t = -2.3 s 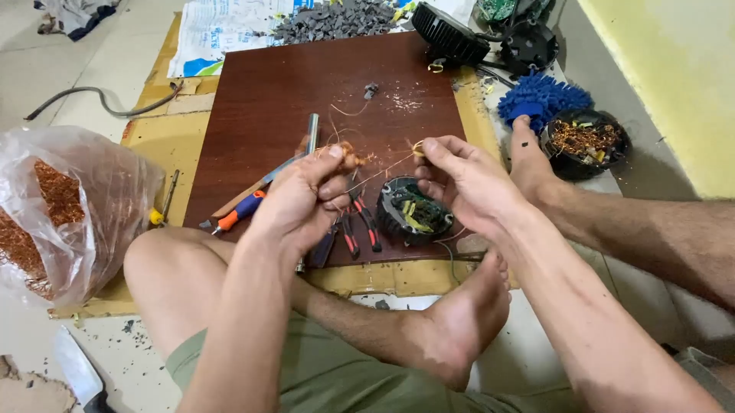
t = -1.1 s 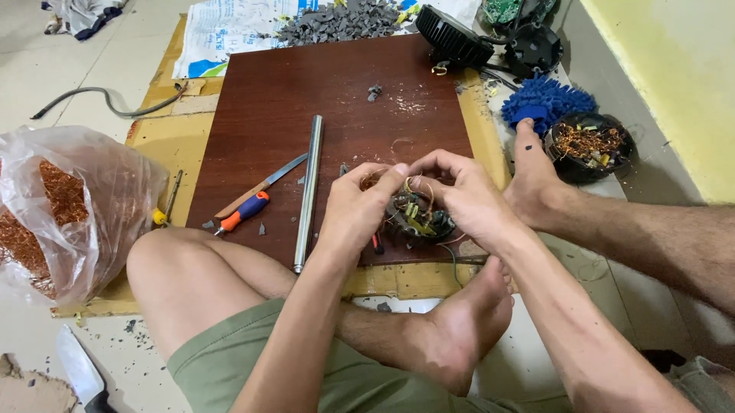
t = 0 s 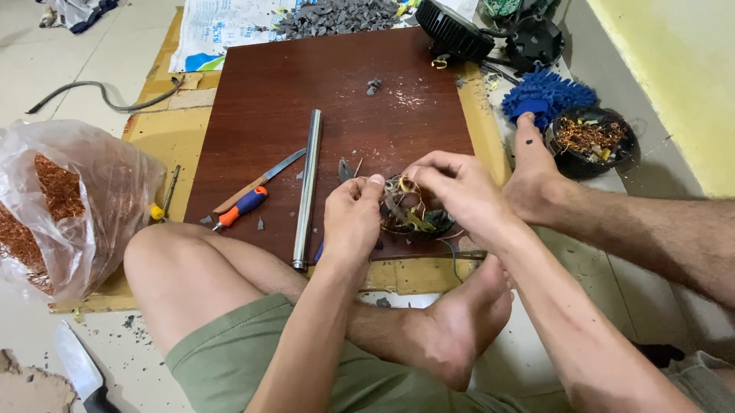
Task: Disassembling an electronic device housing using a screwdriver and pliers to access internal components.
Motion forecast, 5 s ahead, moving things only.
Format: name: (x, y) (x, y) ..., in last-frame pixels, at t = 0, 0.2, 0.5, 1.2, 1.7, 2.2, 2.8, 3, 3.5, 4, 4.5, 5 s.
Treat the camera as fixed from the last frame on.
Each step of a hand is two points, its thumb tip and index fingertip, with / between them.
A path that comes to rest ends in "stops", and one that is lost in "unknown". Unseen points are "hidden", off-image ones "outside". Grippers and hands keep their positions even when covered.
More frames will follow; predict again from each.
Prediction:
tangled copper wire bundle: (390, 193) (391, 197) (382, 201) (361, 198) (331, 181) (284, 202) (388, 201) (378, 196) (457, 163) (525, 135) (581, 112) (588, 128)
small yellow ring: (405, 185) (406, 192) (399, 189) (437, 167) (437, 173) (479, 146) (450, 175) (439, 186) stops
blue-handled screwdriver: (319, 249) (319, 249) (319, 249) (319, 249) (319, 249) (319, 249) (319, 249) (319, 249) (319, 249) (319, 249) (331, 225) (338, 213)
left hand: (381, 183)/(386, 196) (382, 185)/(387, 201) (379, 189)/(380, 201) (343, 174)/(354, 189) (306, 175)/(312, 186) (265, 196)/(267, 201) (382, 178)/(398, 181) (384, 173)/(412, 182) (435, 162)/(413, 151) (466, 189)/(448, 178) (370, 222)/(371, 219) (378, 245)/(347, 237)
right hand: (407, 175)/(402, 173) (418, 176)/(412, 177) (396, 204)/(391, 172) (431, 177)/(429, 161) (446, 175)/(441, 162) (482, 149)/(480, 142) (437, 120)/(389, 146) (383, 174)/(380, 209) (423, 172)/(416, 199) (461, 166)/(434, 177) (613, 59)/(616, 71) (461, 149)/(482, 156)

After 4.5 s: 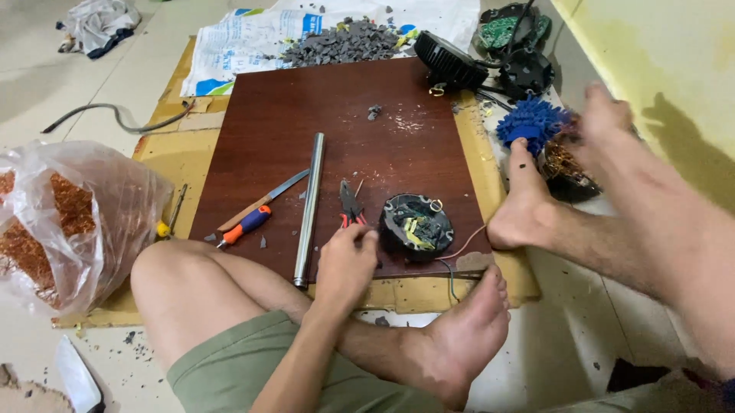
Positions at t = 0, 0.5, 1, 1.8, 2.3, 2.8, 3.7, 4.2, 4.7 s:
tangled copper wire bundle: (568, 138) (575, 153) hidden hidden hidden hidden hidden hidden hidden
small yellow ring: (435, 205) (435, 205) (419, 194) hidden hidden hidden (433, 191) stops
round black housing with green circuit board: (416, 226) (416, 226) (413, 224) (441, 212) (432, 198) (398, 143) (438, 142) (454, 210) (449, 213)
blue-handled screwdriver: (334, 239) (339, 228) (335, 232) (384, 258) (344, 240) (315, 252) (322, 246) (363, 264) (377, 272)
left hand: (370, 237)/(371, 235) (377, 260)/(347, 252) (331, 259)/(325, 251) (395, 261)/(400, 249) (354, 240)/(359, 232) (324, 250)/(328, 248) (332, 246)/(330, 241) (369, 267)/(376, 260) (382, 276)/(395, 269)
right hand: (597, 90)/(601, 101) (457, 170)/(477, 177) (445, 205)/(458, 211) (439, 218)/(464, 181) (428, 210)/(444, 197) (425, 155)/(414, 128) (444, 156)/(463, 132) (460, 196)/(490, 181) (456, 204)/(473, 170)

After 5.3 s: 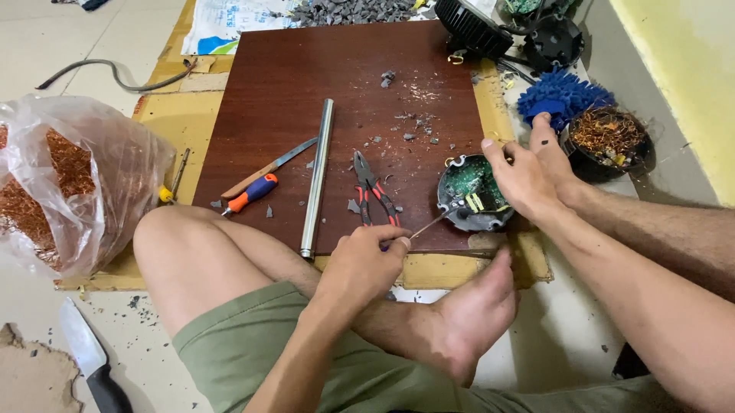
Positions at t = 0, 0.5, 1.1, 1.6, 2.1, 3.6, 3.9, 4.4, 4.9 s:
round black housing with green circuit board: (474, 193) (469, 185) (465, 186) (467, 187) (461, 198) (451, 206) (447, 209) (445, 205) (459, 199)
blue-handled screwdriver: (399, 242) (419, 241) (418, 232) (430, 234) hidden hidden hidden (400, 254) (390, 245)
left hand: (400, 246)/(409, 241) (416, 247)/(429, 243) (418, 236)/(412, 242) (423, 252)/(416, 258) (419, 246)/(418, 254) (407, 267)/(402, 269) (393, 262)/(403, 267) (395, 264)/(409, 247) (386, 253)/(400, 242)
right hand: (489, 141)/(502, 153) (488, 139)/(491, 151) (473, 138)/(478, 150) (489, 145)/(487, 158) (461, 151)/(470, 158) (466, 159)/(468, 187) (443, 160)/(454, 170) (441, 159)/(450, 174) (464, 154)/(470, 173)

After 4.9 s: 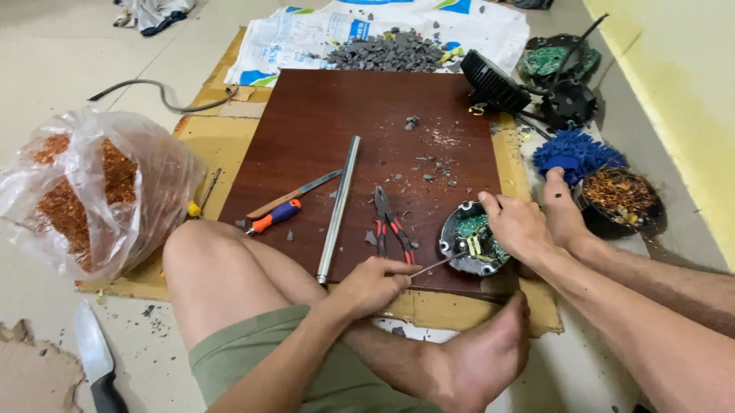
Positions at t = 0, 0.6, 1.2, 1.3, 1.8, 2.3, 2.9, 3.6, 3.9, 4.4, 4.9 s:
round black housing with green circuit board: (475, 239) (486, 240) (477, 238) (475, 240) (478, 243) (491, 228) (490, 225) (492, 223) (489, 228) (490, 220) (490, 220)
blue-handled screwdriver: (409, 276) (424, 271) (470, 272) (469, 274) (467, 281) (474, 272) (482, 256) (474, 254) (471, 263) (475, 263) (481, 263)
left hand: (405, 284)/(418, 275) (419, 272)/(402, 284) (453, 291)/(462, 297) (453, 296)/(460, 304) (448, 311)/(458, 310) (459, 309)/(466, 284) (471, 289)/(479, 263) (447, 283)/(468, 263) (444, 281)/(461, 277) (462, 292)/(476, 271) (464, 293)/(480, 273)
right hand: (484, 197)/(488, 215) (502, 194)/(501, 210) (506, 195)/(512, 209) (496, 197)/(507, 214) (497, 198)/(499, 208) (519, 188)/(520, 205) (527, 194)/(541, 181) (525, 191)/(542, 180) (517, 182)/(525, 192) (538, 185)/(540, 184) (551, 171)/(533, 184)

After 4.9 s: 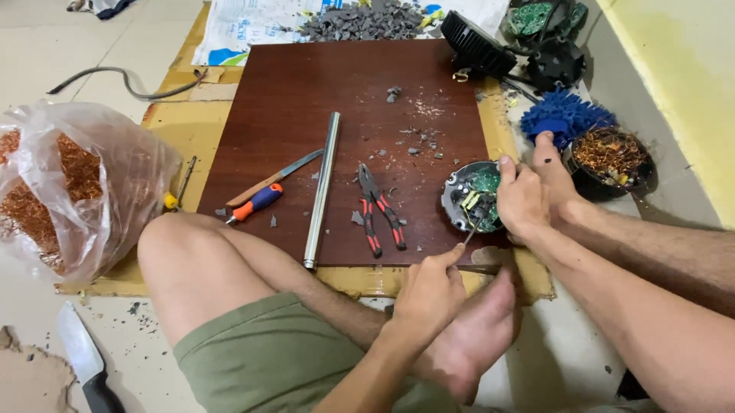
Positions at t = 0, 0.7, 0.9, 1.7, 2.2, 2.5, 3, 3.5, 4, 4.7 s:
round black housing with green circuit board: (475, 197) (476, 197) (477, 195) (479, 194) (478, 197) (477, 193) (449, 167) stops
blue-handled screwdriver: (465, 242) (466, 229) (461, 229) (461, 227) (459, 237) (452, 235) (347, 241) (346, 244) (361, 208) (268, 204)
red and black pliers: (376, 208) (376, 208) (376, 208) (376, 208) (376, 208) (376, 208) (376, 208) (376, 208) (372, 203) (281, 179)
left hand: (449, 273)/(465, 253) (460, 268)/(466, 237) (446, 260)/(456, 238) (441, 252)/(460, 234) (445, 268)/(457, 247) (436, 255)/(451, 242) (351, 245)/(351, 237) (364, 243)/(353, 250) (390, 234)/(353, 221) (295, 204)/(288, 205)
right hand: (535, 142)/(517, 157) (553, 149)/(522, 163) (548, 140)/(520, 167) (558, 136)/(520, 164) (509, 161)/(515, 173) (543, 144)/(512, 164) (438, 199)/(458, 199) (379, 301)/(387, 294) (371, 303)/(372, 302) (395, 173)/(400, 166)

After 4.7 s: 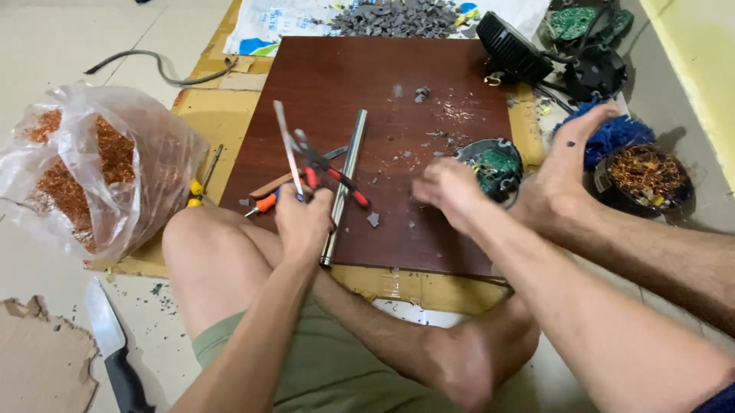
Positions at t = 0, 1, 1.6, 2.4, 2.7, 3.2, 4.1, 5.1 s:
round black housing with green circuit board: (491, 170) (492, 150) (485, 174) (486, 198) (489, 197) (478, 199) (467, 202) (474, 195)
blue-handled screwdriver: (300, 193) (311, 195) (373, 179) (467, 238) (458, 231) (418, 247) (423, 238) (389, 254)
red and black pliers: (322, 170) (310, 192) (309, 143) stops
left hand: (327, 195)/(319, 195) (326, 201)/(315, 209) (373, 221)/(370, 218) (456, 266)/(468, 251) (447, 252)/(450, 243) (409, 266)/(414, 256) (410, 248)/(422, 241) (394, 243)/(406, 246)
right hand: (429, 170)/(434, 162) (519, 131)/(526, 119) (502, 148)/(510, 142) (512, 168)/(520, 170) (509, 176)/(525, 186) (489, 164)/(497, 162) (472, 161)/(475, 162) (481, 158)/(479, 161)

